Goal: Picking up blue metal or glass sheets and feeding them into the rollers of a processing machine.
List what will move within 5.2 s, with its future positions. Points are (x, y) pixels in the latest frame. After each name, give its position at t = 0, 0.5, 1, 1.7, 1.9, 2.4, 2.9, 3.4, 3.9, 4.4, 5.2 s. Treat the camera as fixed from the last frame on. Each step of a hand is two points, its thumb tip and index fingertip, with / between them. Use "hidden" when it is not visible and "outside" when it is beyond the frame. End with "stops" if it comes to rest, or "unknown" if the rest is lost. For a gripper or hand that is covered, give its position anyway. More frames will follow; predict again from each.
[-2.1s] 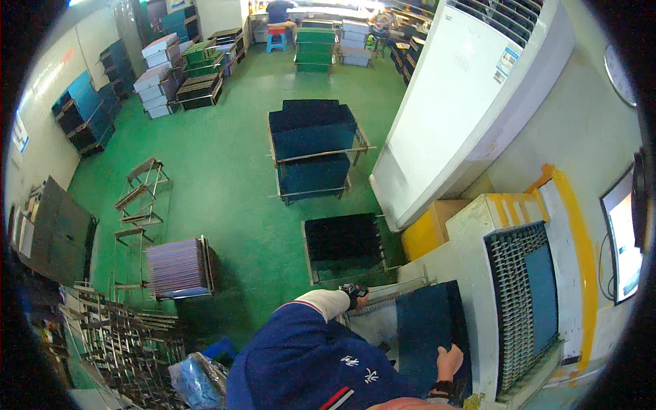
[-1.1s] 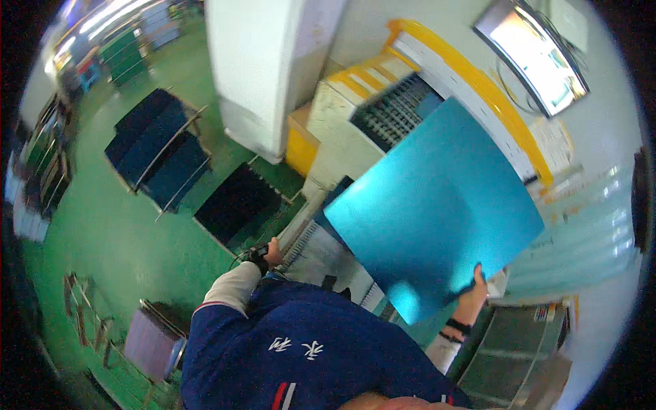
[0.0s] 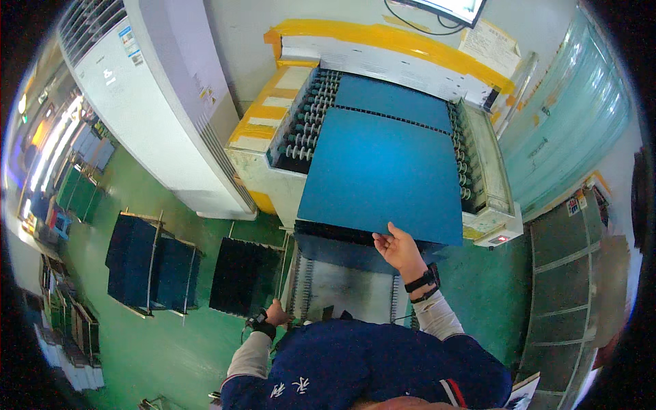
blue rectangular sheet: (384, 172) (389, 156) (391, 156) (386, 163) (384, 166) (374, 177) stops
left hand: (295, 318)/(277, 305) (292, 320)/(275, 305) (292, 320)/(276, 305) (292, 318)/(274, 306) (293, 319)/(275, 304) (294, 318)/(276, 303) (291, 307)/(280, 301) (291, 313)/(281, 288) (292, 318)/(286, 311) stops
right hand: (392, 224)/(389, 228) (388, 213)/(385, 218) (389, 211)/(385, 214) (389, 207)/(385, 211) (391, 207)/(384, 211) (371, 251)/(375, 242) stops

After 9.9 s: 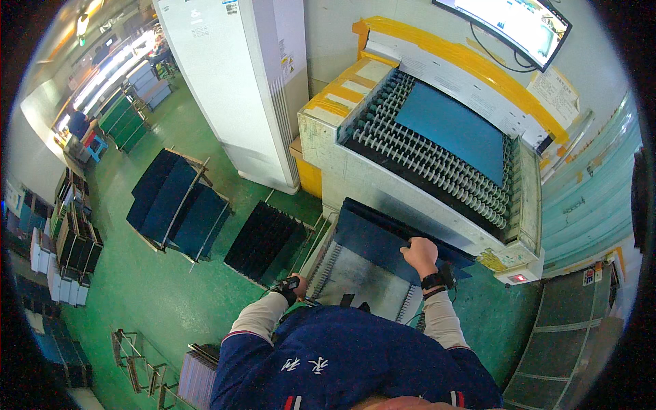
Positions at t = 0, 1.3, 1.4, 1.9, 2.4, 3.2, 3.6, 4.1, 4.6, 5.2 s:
blue rectangular sheet: (387, 244) (387, 244) (387, 244) (387, 244) (387, 244) (378, 252) (382, 250) (411, 223) (443, 187) (448, 175)
left hand: (299, 294)/(296, 289) (298, 297)/(295, 289) (299, 298)/(296, 289) (302, 298)/(298, 291) (299, 297)/(294, 289) (314, 279)/(311, 280) (313, 279)/(309, 282) (313, 285)/(308, 284) (306, 292)/(301, 290) (296, 296)/(293, 291)
right hand: (403, 251)/(412, 245) (403, 250)/(412, 248) (403, 250)/(412, 248) (404, 250)/(413, 247) (405, 250)/(413, 245) (413, 248)/(420, 236) (429, 245)/(436, 231) (485, 227)/(488, 216) (487, 239)/(480, 237) (426, 229)/(423, 231)

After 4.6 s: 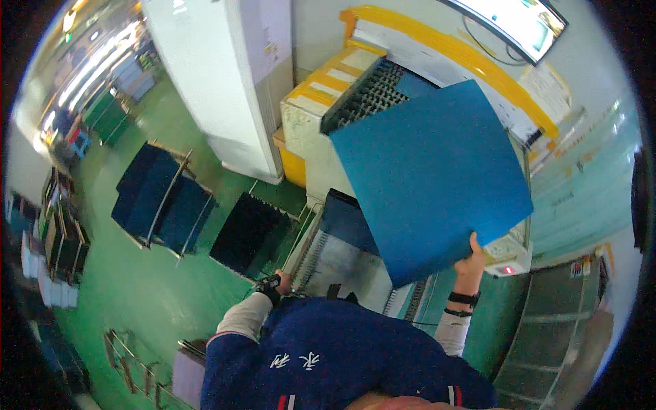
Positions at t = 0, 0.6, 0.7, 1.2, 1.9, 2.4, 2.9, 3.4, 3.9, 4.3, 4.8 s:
blue rectangular sheet: (433, 179) (436, 168) (441, 166) (449, 159) (452, 161) (466, 155) stops
right hand: (476, 232)/(468, 230) (413, 221)/(410, 223) (414, 216)/(411, 218) (416, 202)/(413, 203) (417, 198)/(411, 200) (388, 238)/(390, 225) (384, 249)/(389, 230) (387, 237)/(392, 229) (390, 238)/(397, 236) stops

